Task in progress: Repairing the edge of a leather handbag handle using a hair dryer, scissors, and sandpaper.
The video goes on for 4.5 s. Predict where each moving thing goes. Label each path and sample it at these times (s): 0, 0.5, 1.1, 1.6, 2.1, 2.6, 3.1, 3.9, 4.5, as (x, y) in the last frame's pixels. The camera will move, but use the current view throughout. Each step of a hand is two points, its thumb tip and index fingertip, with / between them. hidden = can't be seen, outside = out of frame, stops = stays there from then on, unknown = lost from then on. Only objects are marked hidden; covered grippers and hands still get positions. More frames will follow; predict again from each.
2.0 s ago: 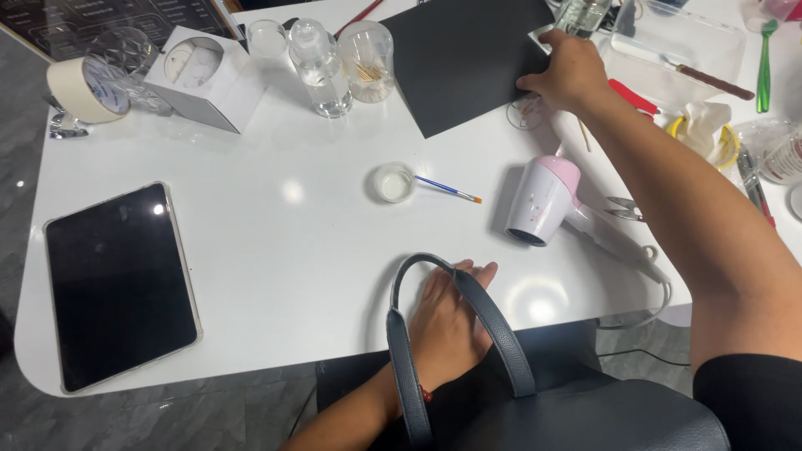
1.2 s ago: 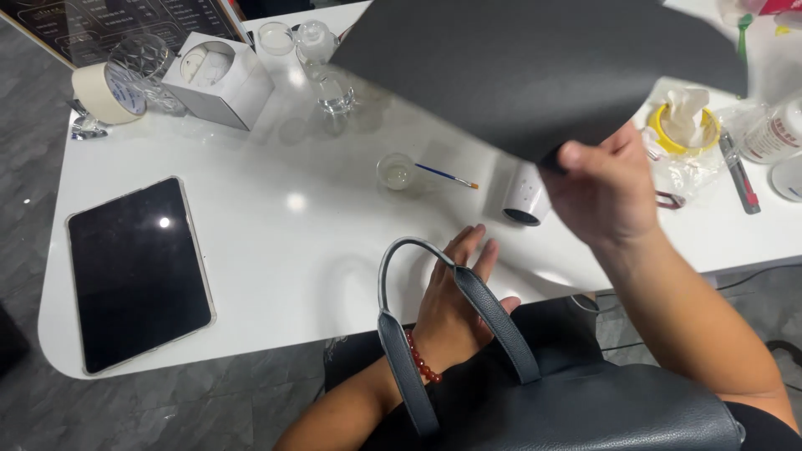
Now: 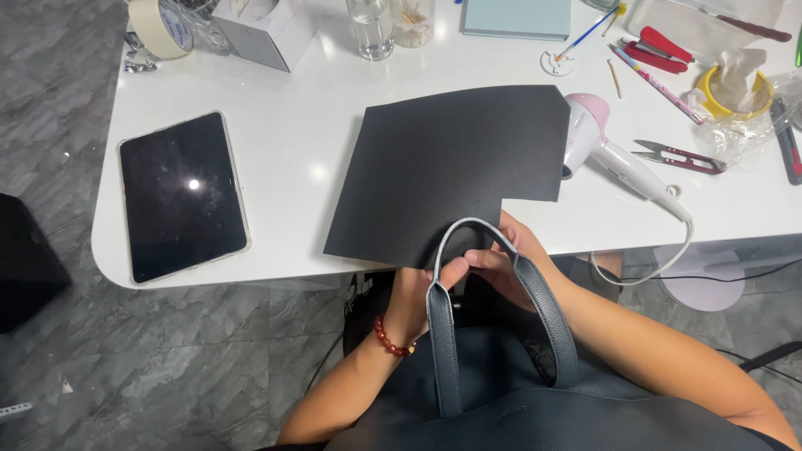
large black sandpaper sheet: (445, 173) (324, 182) (309, 149) (405, 90) (448, 60) (367, 43) (418, 62) (419, 68) (395, 77)
red-handled thread snip scissors: (682, 158) (682, 158) (722, 109) (642, 64) (667, 90) (488, 166) (428, 187) (391, 192) (391, 187)
left hand: (465, 265)/(465, 251) (407, 237)/(418, 226) (381, 201)/(397, 179) (431, 209)/(435, 218) (467, 271)/(455, 183) (389, 107)/(399, 110) (409, 125)/(415, 126) (413, 129)/(422, 128) (415, 136)/(420, 133)
right hand: (468, 255)/(462, 226) (676, 145)/(682, 128) (718, 141)/(725, 113) (563, 107)/(565, 111) (550, 119)/(551, 134) (503, 178)/(493, 163) (475, 193)/(464, 185) (485, 187)/(476, 196) (489, 189)/(479, 204)

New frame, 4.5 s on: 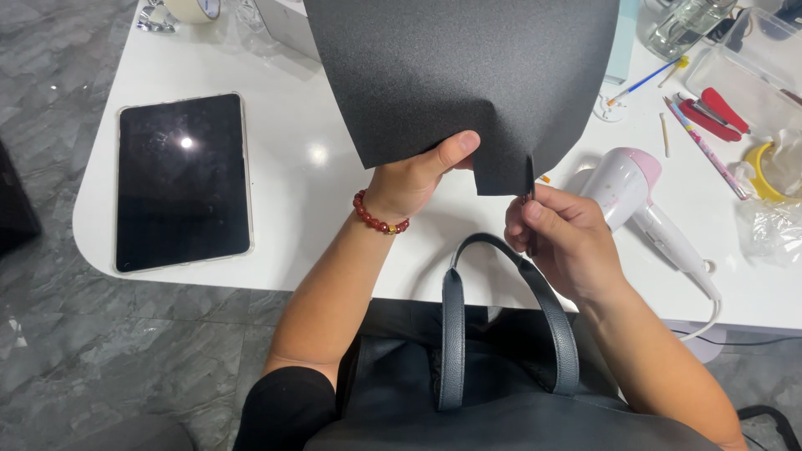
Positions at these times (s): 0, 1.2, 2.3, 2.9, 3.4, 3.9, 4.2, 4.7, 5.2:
large black sandpaper sheet: (461, 75) (421, 81) (432, 99) (424, 98) (427, 91) (444, 95) (440, 105) (463, 112) (414, 108)
red-handled thread snip scissors: (530, 198) (517, 229) (505, 219) (507, 216) (505, 216) (500, 216) (502, 214) (503, 209) (503, 203)
left hand: (468, 139)/(473, 136) (422, 144)/(420, 169) (419, 174)/(427, 186) (426, 180)/(432, 190) (424, 190)/(435, 203) (426, 206)/(432, 200) (433, 215)/(431, 210) (435, 214)/(434, 205) (397, 245)/(406, 183)
right hand: (532, 206)/(516, 219) (529, 233)/(482, 219) (511, 236)/(476, 229) (515, 234)/(493, 248) (511, 235)/(493, 253) (507, 237)/(488, 249) (508, 234)/(492, 249) (507, 229)/(494, 239) (514, 222)/(496, 235)

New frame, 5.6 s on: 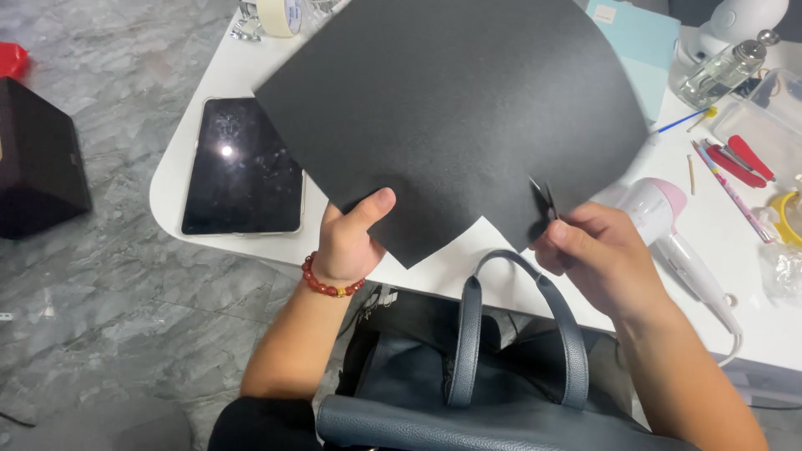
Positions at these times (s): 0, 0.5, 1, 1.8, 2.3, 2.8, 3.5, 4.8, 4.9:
large black sandpaper sheet: (454, 113) (365, 142) (405, 129) (371, 160) (367, 159) (368, 178) (370, 162) (368, 166) (371, 157)
red-handled thread snip scissors: (549, 210) (517, 232) (515, 229) (528, 224) (533, 228) (526, 233) (513, 211) (566, 189) (568, 196)
left hand: (375, 198)/(397, 169) (419, 239)/(433, 234) (421, 236)/(447, 221) (441, 271)/(452, 266) (438, 273)/(448, 245) (438, 287)/(439, 258) (420, 268)/(434, 275) (399, 233)/(430, 207) (396, 234)/(421, 205)
right hand: (556, 230)/(542, 232) (520, 232)/(497, 215) (516, 239)/(498, 236) (529, 235)/(502, 219) (535, 239)/(509, 233) (529, 247)/(514, 250) (514, 218)/(503, 228) (509, 197)/(511, 180) (515, 197)/(515, 185)

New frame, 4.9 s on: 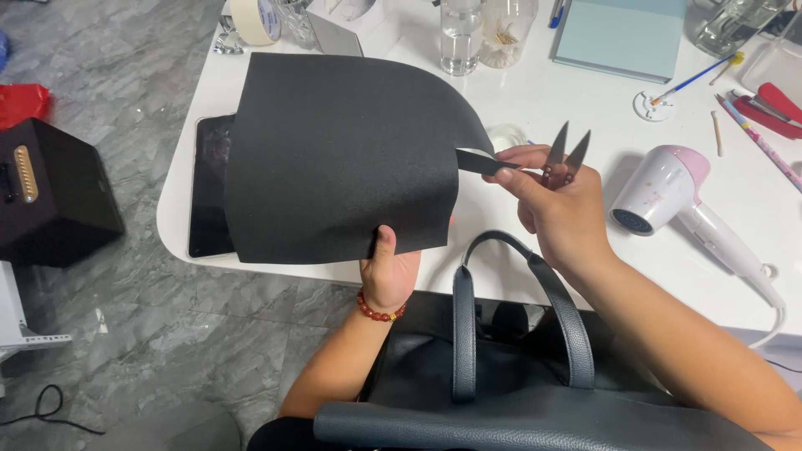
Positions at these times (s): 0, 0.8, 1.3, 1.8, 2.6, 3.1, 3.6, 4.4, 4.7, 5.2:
large black sandpaper sheet: (348, 157) (358, 144) (430, 210) (484, 264) (446, 14) (677, 30) (568, 79) stops
small black and yellow sandpaper piece: (485, 163) (496, 165) (569, 144) (559, 143) (708, 107) (755, 117) (752, 113) (571, 201) (534, 169) (549, 200)
red-handled thread snip scissors: (560, 169) (595, 178) (652, 138) (666, 138) (777, 149) outside outside (650, 214) outside (733, 182)
left hand: (386, 230)/(409, 197) (362, 206)/(379, 171) (319, 195)/(350, 154) (367, 155)/(375, 140) outside (572, 13)/outside (547, 69)/(541, 68) (567, 223)/(569, 189) (530, 186)/(522, 176) (536, 206)/(531, 196)
right hand: (503, 178)/(503, 165) (529, 171)/(538, 160) (593, 152)/(613, 88) (585, 144)/(617, 87) (732, 121)/(753, 125) (786, 129)/outside (780, 129)/(784, 141) (604, 206)/(609, 193) (799, 183)/outside (690, 191)/(711, 160)

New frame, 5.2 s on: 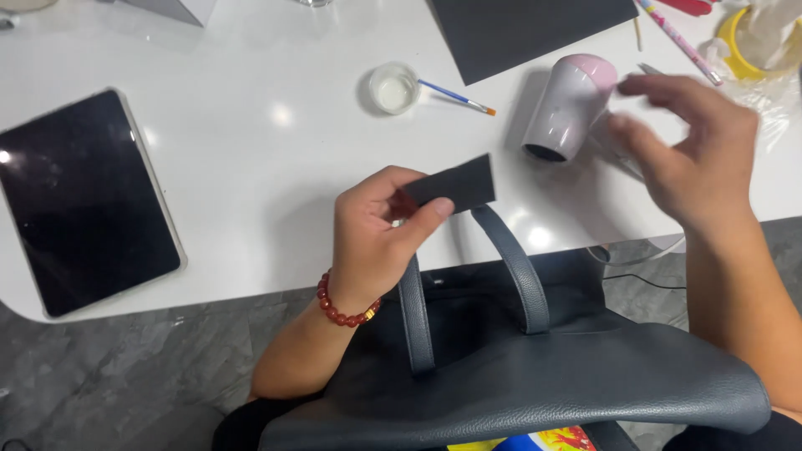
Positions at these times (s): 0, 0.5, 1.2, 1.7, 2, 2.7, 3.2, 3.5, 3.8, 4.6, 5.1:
small black and yellow sandpaper piece: (454, 187) (557, 206) (718, 264) (557, 318) (542, 303) (488, 266) (494, 291) (495, 296) (499, 291) (508, 277) (511, 275)
dark leather handbag: (514, 373) (514, 373) (503, 384) (496, 399) (491, 385) (493, 372) (489, 373) (489, 373) (489, 371) stops
left hand: (440, 200)/(433, 186) (360, 290)/(369, 289) (520, 303)/(542, 270) (495, 304)/(527, 257) (468, 285)/(488, 264) (462, 268)/(472, 243) (464, 268)/(477, 253) (466, 275)/(476, 256) (470, 274)/(476, 256) (476, 275)/(487, 254) (478, 274)/(486, 256)
right hand: (609, 130)/(627, 87) (553, 229)/(544, 216) (711, 285)/(732, 292) (553, 313)/(570, 299) (569, 300)/(567, 270) (482, 276)/(478, 258) (503, 261)/(483, 256) (488, 268)/(472, 263) (493, 271)/(478, 255) (502, 259)/(492, 242) (500, 259)/(493, 238)

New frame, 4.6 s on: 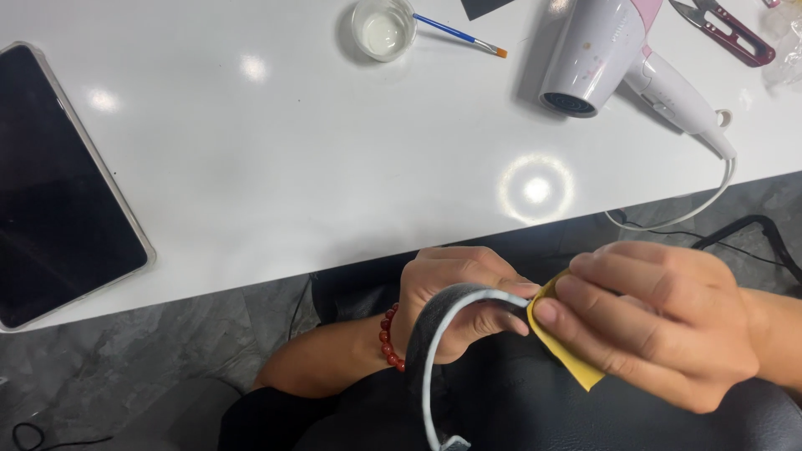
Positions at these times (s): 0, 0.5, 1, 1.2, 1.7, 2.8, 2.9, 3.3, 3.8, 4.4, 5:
small black and yellow sandpaper piece: (561, 341) (564, 337) (563, 351) (562, 360) (566, 352) (556, 329) (543, 321) (534, 306) (530, 306) (575, 298) (545, 294)
dark leather handbag: (526, 407) (525, 406) (524, 406) (525, 404) (526, 405) (521, 404) (518, 403) stops
left hand: (516, 325)/(529, 297) (519, 324)/(526, 297) (522, 321)/(529, 294) (519, 318)/(526, 294) (518, 320)/(532, 294) (514, 323)/(521, 292) (504, 319)/(523, 297) (514, 315)/(515, 293) (516, 310)/(519, 295) (503, 305)/(513, 288) (515, 311)/(518, 294)
right hand: (550, 309)/(542, 298) (547, 309)/(542, 291) (552, 319)/(541, 307) (548, 314)/(541, 315) (543, 323)/(539, 308) (531, 338)/(534, 316) (534, 334)/(534, 316) (533, 308)/(533, 305) (525, 305)/(528, 305) (568, 324)/(555, 307) (541, 305)/(533, 304)

